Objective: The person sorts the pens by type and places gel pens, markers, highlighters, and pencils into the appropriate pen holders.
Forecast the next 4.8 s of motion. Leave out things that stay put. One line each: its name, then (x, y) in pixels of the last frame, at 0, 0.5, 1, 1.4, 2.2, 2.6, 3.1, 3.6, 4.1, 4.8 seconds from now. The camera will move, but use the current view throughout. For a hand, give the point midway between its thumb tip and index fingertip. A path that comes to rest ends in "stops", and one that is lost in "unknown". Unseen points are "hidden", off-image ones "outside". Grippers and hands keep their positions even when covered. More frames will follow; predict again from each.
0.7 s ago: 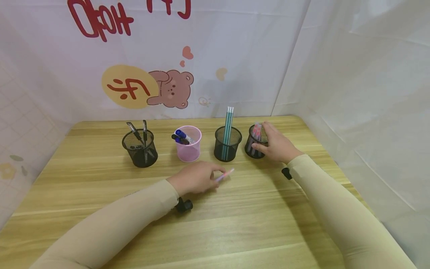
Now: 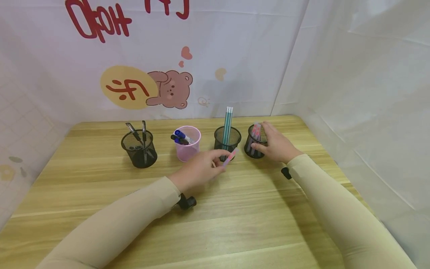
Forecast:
pink highlighter: (227, 161) (230, 155) (233, 145) (238, 139) (255, 127) (256, 125) (258, 128) (258, 131) (259, 137) hidden
left hand: (230, 162) (233, 156) (236, 145) (242, 139) (257, 124) (259, 121) (262, 123) (262, 128) (262, 127) (262, 142)

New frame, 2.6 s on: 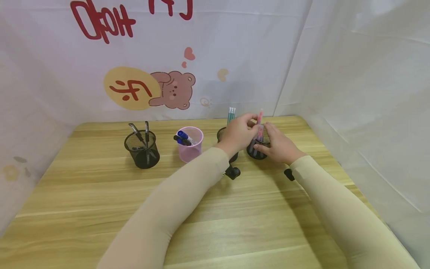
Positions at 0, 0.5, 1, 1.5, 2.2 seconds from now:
pink highlighter: (259, 126) (261, 129) (261, 132) (261, 138) hidden
left hand: (262, 121) (264, 124) (265, 128) (265, 128) (265, 143)

